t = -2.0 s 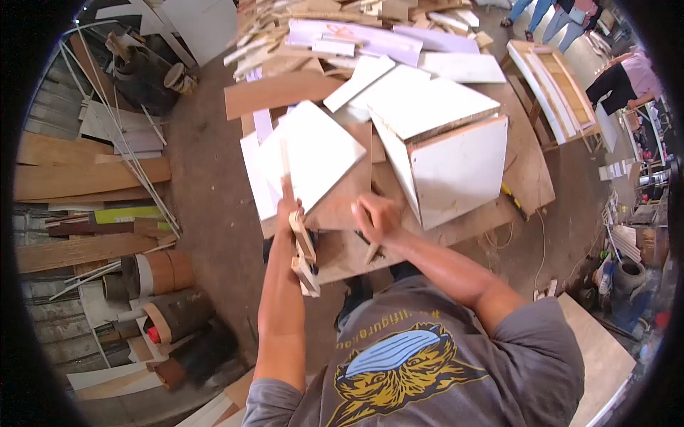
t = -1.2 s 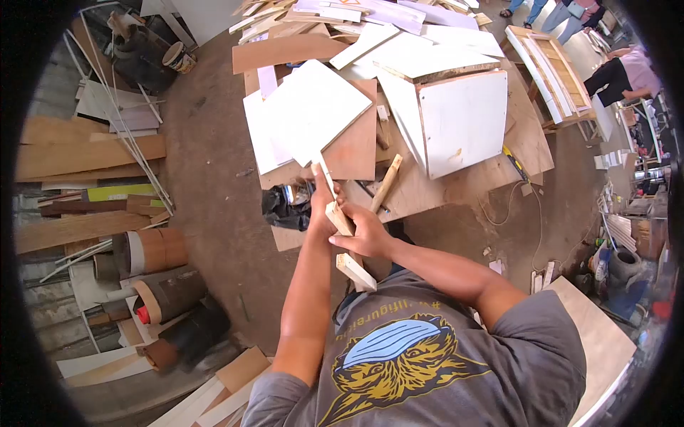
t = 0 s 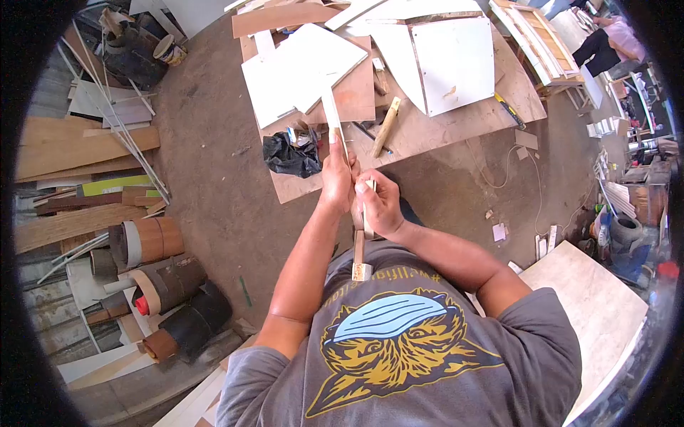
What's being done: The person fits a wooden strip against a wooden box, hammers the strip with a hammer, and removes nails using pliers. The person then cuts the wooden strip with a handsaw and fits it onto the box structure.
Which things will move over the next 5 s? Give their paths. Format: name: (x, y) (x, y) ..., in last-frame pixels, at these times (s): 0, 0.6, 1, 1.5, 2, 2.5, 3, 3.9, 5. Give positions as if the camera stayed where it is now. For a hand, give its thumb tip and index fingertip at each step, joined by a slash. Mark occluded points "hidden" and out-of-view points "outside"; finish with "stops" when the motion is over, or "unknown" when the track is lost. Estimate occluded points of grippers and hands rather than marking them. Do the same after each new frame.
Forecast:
long white wooden strip: (336, 130) (330, 146) (333, 143) (338, 130) (325, 145) (315, 142) (317, 148) (330, 132) (327, 136)
joined wooden offcut pieces: (361, 237) (362, 240) (367, 237) (360, 230) (375, 213) (374, 220) (380, 220) (384, 210) (384, 223)
left hand: (330, 136)/(351, 159) (322, 138)/(343, 162) (322, 140)/(345, 161) (328, 135)/(353, 157) (304, 151)/(351, 169) (306, 149)/(348, 174) (308, 150)/(352, 177) (311, 139)/(361, 161) (317, 147)/(369, 171)
right hand: (360, 181)/(358, 189) (373, 167)/(370, 181) (382, 180)/(381, 186) (394, 160)/(388, 175) (395, 144)/(380, 162) (385, 165)/(375, 180) (410, 176)/(398, 180) (411, 134)/(405, 140) (416, 182)/(414, 174)

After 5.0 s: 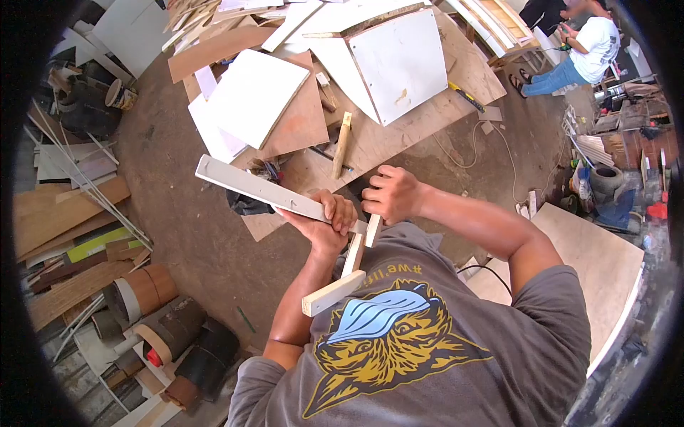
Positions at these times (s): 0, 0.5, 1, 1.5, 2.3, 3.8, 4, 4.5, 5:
long white wooden strip: (278, 196) (260, 216) (262, 156) (284, 119) (352, 192) (416, 51) (415, 31) (389, 16) (377, 17)
joined wooden offcut pieces: (356, 251) (351, 245) (342, 132) (284, 58) (283, 52) stops
left hand: (271, 211)/(327, 220) (263, 237)/(316, 225) (255, 162)/(279, 159) (271, 122)/(301, 124) (340, 184)/(366, 196) (387, 51)/(380, 46) (372, 39)/(362, 38) (351, 37)/(344, 38) (342, 43)/(335, 41)
right hand: (377, 212)/(374, 205) (380, 227)/(367, 215) (352, 140)/(356, 128) (288, 68)/(291, 55) (345, 123)/(346, 122) (457, 66)/(452, 52) (456, 38)/(450, 27) (427, 9)/outside (417, 7)/outside

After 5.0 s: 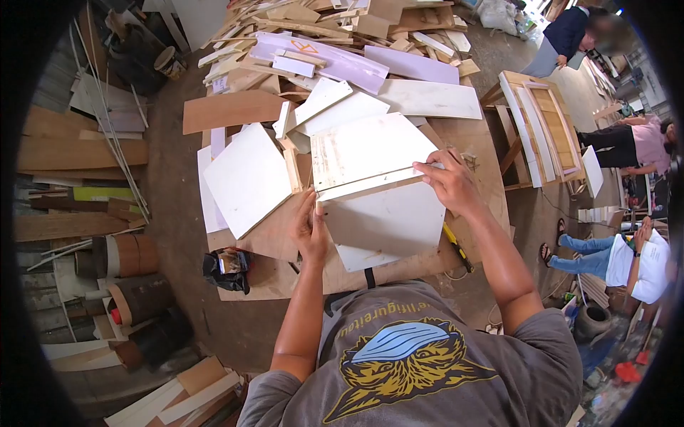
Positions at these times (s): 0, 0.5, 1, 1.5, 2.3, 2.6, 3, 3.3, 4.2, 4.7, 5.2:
long white wooden strip: (370, 183) (366, 185) (372, 201) (400, 190) (474, 203) (442, 237) (394, 224) (389, 191) (385, 174) (387, 191) (390, 205)
left hand: (318, 206)/(314, 196) (314, 207)/(312, 196) (319, 220)/(318, 212) (321, 232)/(317, 215) (406, 268)/(396, 243) (379, 270)/(377, 256) (328, 244)/(327, 232) (322, 209)/(314, 197) (319, 199)/(308, 185) (323, 214)/(312, 201) (324, 228)/(315, 217)
right hand: (428, 179)/(417, 165) (422, 176)/(415, 166) (424, 199)/(419, 185) (450, 208)/(454, 197) (456, 227)/(449, 208) (424, 251)/(423, 235) (458, 214)/(474, 193) (457, 181)/(463, 163) (446, 168)/(447, 151) (453, 182)/(454, 168) (458, 185)/(456, 180)

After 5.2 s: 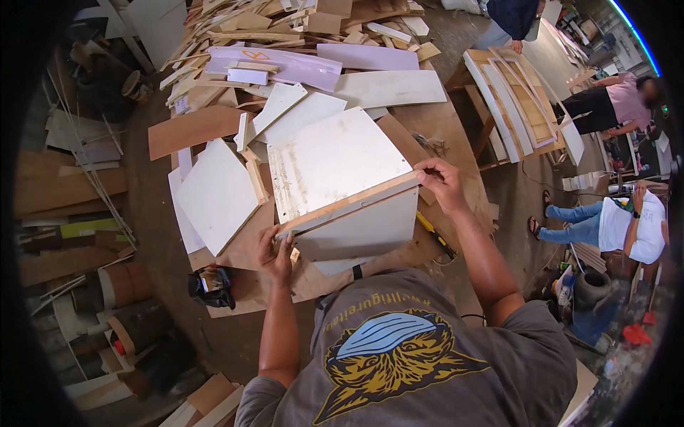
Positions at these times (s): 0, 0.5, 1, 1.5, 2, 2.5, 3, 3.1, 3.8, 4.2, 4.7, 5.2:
long white wooden strip: (349, 205) (355, 219) (361, 233) (357, 228) (351, 206) (354, 202) (354, 200) (358, 197) (373, 197) (385, 197) (379, 198) (368, 201)
short tan wooden stick: (294, 256) (294, 256) (294, 256) (294, 256) (292, 261) (293, 254) (286, 258) (261, 260) (191, 245) (198, 258) (203, 265) (200, 265)
left hand: (289, 237)/(277, 227) (296, 250)/(282, 238) (301, 262)/(291, 252) (301, 256)/(281, 234) (297, 271)/(280, 262) (297, 264)/(278, 252) (293, 267)/(277, 262) (267, 262)/(255, 263) (192, 250)/(186, 238) (201, 261)/(200, 252) (202, 262)/(197, 250) (266, 182)/(271, 188)
right hand: (418, 175)/(417, 169) (423, 184)/(420, 180) (428, 197)/(420, 184) (429, 192)/(420, 181) (423, 170)/(412, 168) (421, 167)/(412, 168) (424, 164)/(416, 165) (424, 163)/(418, 164) (429, 161)/(423, 159) (437, 162)/(430, 159) (433, 165)/(425, 163) (428, 165)/(419, 163)

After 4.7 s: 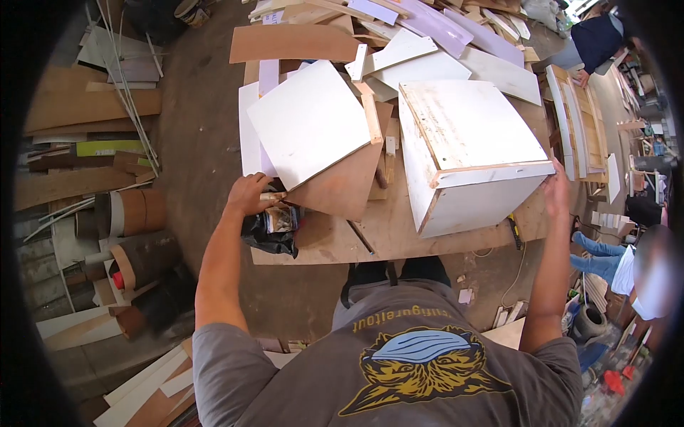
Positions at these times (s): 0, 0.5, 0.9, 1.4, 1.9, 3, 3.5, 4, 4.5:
long white wooden strip: (497, 173) (492, 173) (488, 172) (490, 168) (489, 170) (493, 167) (493, 171) (503, 207) (402, 238)
joined wooden offcut pieces: (366, 91) (374, 89) (364, 76) stops
white wooden box: (470, 158) (470, 158) (470, 158) (470, 158) (470, 158) (470, 158) (477, 157) (482, 172) (386, 202)
brown plywood sheet: (342, 187) (342, 187) (340, 178) (338, 170) (336, 165) (336, 165) (336, 165) (336, 165) hidden
left hand: (274, 196)/(270, 180) (400, 121)/(395, 129) (388, 189)/(355, 159) (366, 190)/(316, 190) (376, 187)/(343, 189) (322, 207)/(314, 209) (426, 162)/(425, 144) (437, 219)/(428, 187) (312, 275)/(308, 239)
right hand: (556, 161)/(545, 156) (554, 159)/(543, 155) (553, 159)/(542, 156) (553, 157)/(541, 152) (554, 158)/(542, 154) (555, 159)/(545, 154) (554, 157)/(541, 153) (564, 172)/(552, 167) (484, 178)/(470, 175)

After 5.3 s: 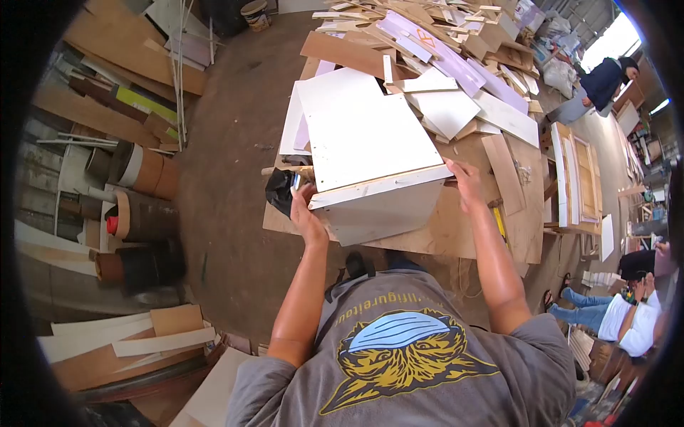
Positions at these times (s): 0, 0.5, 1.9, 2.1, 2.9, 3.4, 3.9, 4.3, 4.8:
long white wooden strip: (382, 185) (387, 184) (383, 181) (381, 181) (407, 188) (435, 251) (418, 281) (420, 289) (424, 292)
yellow-handled hammer: (499, 222) (499, 222) (499, 222) (499, 222) (499, 222) (499, 222) (503, 223) (494, 239) (467, 278)
left hand: (297, 193)/(308, 183) (316, 204)/(314, 196) (317, 200)/(314, 193) (317, 195)/(317, 193) (336, 215)/(337, 205) (434, 252)/(430, 262) (420, 279)/(413, 288) (422, 288)/(418, 297) (426, 292)/(423, 300)
right hand: (450, 160)/(442, 161) (446, 159)/(446, 165) (446, 169)/(443, 163) (447, 166)/(444, 166) (478, 168)/(466, 160) (463, 210)/(454, 206) (497, 230)/(506, 228) (489, 243)/(491, 241) (460, 282)/(465, 269)

